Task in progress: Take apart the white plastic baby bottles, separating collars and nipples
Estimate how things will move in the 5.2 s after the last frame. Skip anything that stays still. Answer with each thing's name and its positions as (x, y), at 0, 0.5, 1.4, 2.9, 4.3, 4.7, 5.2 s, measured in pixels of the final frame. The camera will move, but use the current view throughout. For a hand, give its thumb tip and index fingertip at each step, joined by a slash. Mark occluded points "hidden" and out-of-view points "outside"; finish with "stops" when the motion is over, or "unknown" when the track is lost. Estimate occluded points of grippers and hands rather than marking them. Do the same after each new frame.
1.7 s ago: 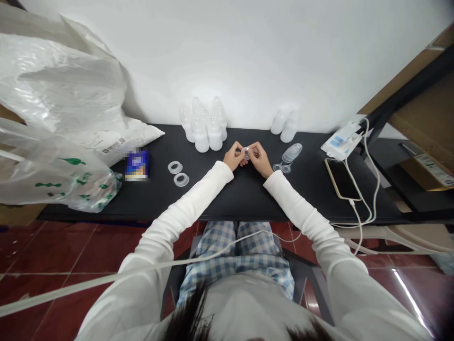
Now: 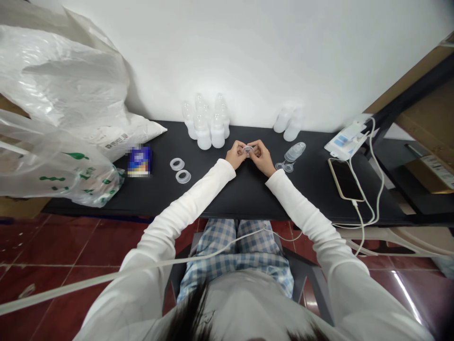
left hand: (246, 154)/(244, 149) (250, 148)/(244, 148) (250, 148)/(246, 150) (247, 153)/(242, 148) (250, 148)/(244, 142) (251, 151)/(249, 145) (250, 144)/(248, 143)
right hand: (246, 149)/(248, 147) (248, 147)/(248, 147) (248, 149)/(249, 149) (245, 148)/(247, 145) (250, 148)/(254, 144) (252, 146)/(254, 144) (269, 128)/(274, 120)

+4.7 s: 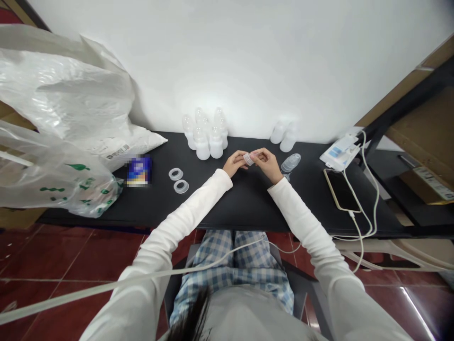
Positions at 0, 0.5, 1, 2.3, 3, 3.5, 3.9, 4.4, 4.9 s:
white bottle collar ring: (248, 159) (246, 158) (240, 154) (259, 145) (248, 157) (250, 160) (246, 158) (257, 166) (247, 162)
clear silicone nipple: (253, 156) (253, 154) (246, 150) (267, 143) (254, 156) (256, 160) (253, 158) (262, 165) (253, 163)
white plastic baby bottle: (289, 140) (289, 140) (289, 142) (243, 154) (232, 160) (234, 162) (231, 159) (243, 167) (233, 161)
left hand: (249, 161)/(247, 156) (248, 155)/(246, 154) (235, 148)/(244, 154) (245, 163)/(240, 148) (230, 146)/(228, 155) (239, 158)/(233, 156) (231, 147)/(227, 153) (247, 176)/(242, 165) (233, 150)/(230, 154)
right hand: (250, 157)/(251, 155) (266, 140)/(270, 132) (289, 139)/(293, 130) (263, 139)/(262, 142) (252, 161)/(254, 157) (253, 152)/(255, 162) (245, 166)/(247, 151) (256, 153)/(257, 170) (246, 163)/(246, 161)

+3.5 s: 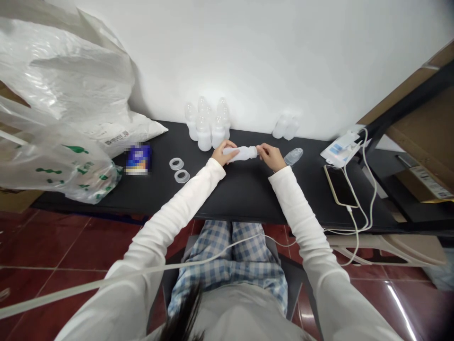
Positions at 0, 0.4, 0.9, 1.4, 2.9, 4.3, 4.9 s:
white bottle collar ring: (253, 152) (249, 150) (259, 158) (249, 154) (247, 156) (250, 127) (234, 113)
clear silicone nipple: (259, 152) (256, 150) (265, 157) (255, 155) (254, 158) (252, 118) (234, 105)
white plastic baby bottle: (237, 153) (233, 150) (246, 159) (235, 152) (234, 155) (246, 136) (233, 125)
clear dome bottle cap: (295, 154) (295, 154) (295, 154) (295, 154) (254, 159) (252, 120) (234, 107)
white bottle collar ring: (182, 176) (182, 176) (182, 176) (182, 176) (182, 176) (182, 176) (200, 176)
left hand: (241, 150)/(234, 148) (233, 139)/(229, 145) (249, 168)/(243, 157) (235, 142)/(232, 146) (227, 139)/(230, 151) (227, 166)/(228, 155) (203, 182)/(202, 171)
right hand: (255, 145)/(257, 156) (247, 159)/(249, 144) (258, 145)/(258, 163) (248, 155)/(247, 154) (242, 156)/(246, 153) (241, 132)/(253, 127) (251, 142)/(249, 143)

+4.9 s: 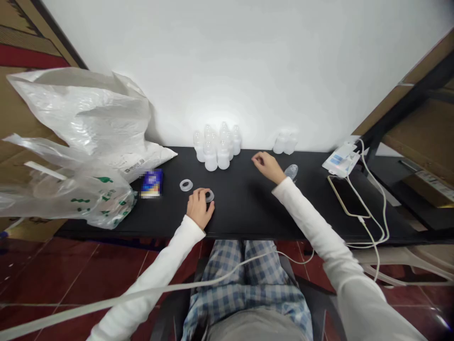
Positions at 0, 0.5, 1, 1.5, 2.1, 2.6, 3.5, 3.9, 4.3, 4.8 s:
white bottle collar ring: (208, 195) (252, 169) (244, 165) stops
clear silicone nipple: (282, 184) (281, 184) (265, 179) (247, 166) (250, 166) (247, 168) (245, 165) stops
left hand: (210, 200)/(209, 190) (254, 169)/(251, 168) (240, 158)/(241, 164) (245, 159)/(240, 163) (250, 164)/(244, 165) (250, 165)/(243, 166) (246, 169)/(243, 163) stops
right hand: (254, 159)/(252, 160) (283, 189)/(281, 185) (267, 175)/(263, 174) (247, 164)/(245, 163) (249, 166)/(249, 163) (246, 164)/(248, 167) (245, 164)/(247, 166) stops

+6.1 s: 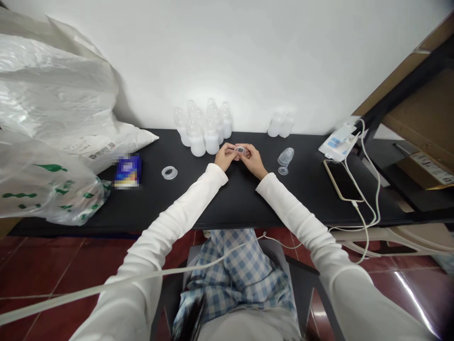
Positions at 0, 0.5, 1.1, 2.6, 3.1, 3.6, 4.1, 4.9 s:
white bottle collar ring: (240, 150) (240, 150) (237, 149) (277, 140) (272, 141) (250, 150) (245, 154) (241, 158)
clear silicone nipple: (240, 150) (241, 150) (242, 144) (279, 142) (273, 143) (256, 149) (252, 155) (248, 158)
white plastic baby bottle: (275, 126) (275, 126) (275, 126) (276, 125) (257, 139) (232, 151) (229, 154) (225, 158)
left hand: (243, 151)/(235, 150) (243, 150)/(235, 151) (240, 148)/(234, 147) (282, 128)/(272, 123) (260, 144)/(253, 140) (230, 148)/(224, 145) (226, 147)/(221, 152) (221, 140)/(223, 157)
right hand: (236, 151)/(235, 147) (236, 149)/(237, 148) (239, 147)/(244, 142) (271, 139)/(277, 138) (266, 142)/(271, 136) (253, 148)/(252, 145) (249, 157)/(249, 158) (247, 165)/(244, 169)

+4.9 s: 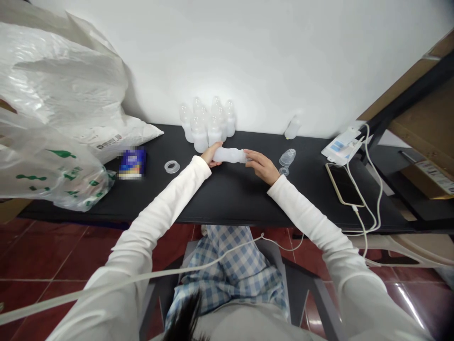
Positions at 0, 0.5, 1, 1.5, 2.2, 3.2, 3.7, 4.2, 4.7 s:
white bottle collar ring: (243, 156) (246, 154) (244, 157) (247, 155) (252, 155) (250, 152) (249, 151) (254, 159) (256, 162)
clear silicone nipple: (249, 157) (252, 155) (250, 158) (254, 156) (259, 155) (259, 152) (258, 151) (261, 158) hidden
white plastic baby bottle: (227, 155) (229, 154) (228, 155) (230, 153) (235, 154) (235, 152) (234, 152) (237, 161) (241, 163)
clear dome bottle cap: (289, 156) (289, 156) (289, 156) (289, 156) (289, 156) (285, 146) (283, 141) (259, 158) (261, 162)
left hand: (224, 138)/(225, 155) (224, 142)/(224, 151) (223, 142)/(223, 153) (229, 143)/(225, 147) (235, 163)/(237, 146) (230, 158)/(234, 150) (232, 159)/(232, 148) (241, 157)/(238, 159) (245, 170)/(245, 157)
right hand: (248, 164)/(244, 168) (251, 159)/(246, 161) (249, 160)/(245, 157) (251, 153)/(250, 145) (251, 158)/(250, 152) (267, 143)/(268, 147) (292, 130)/(288, 135) (265, 149)/(259, 152) (261, 141)/(259, 158)

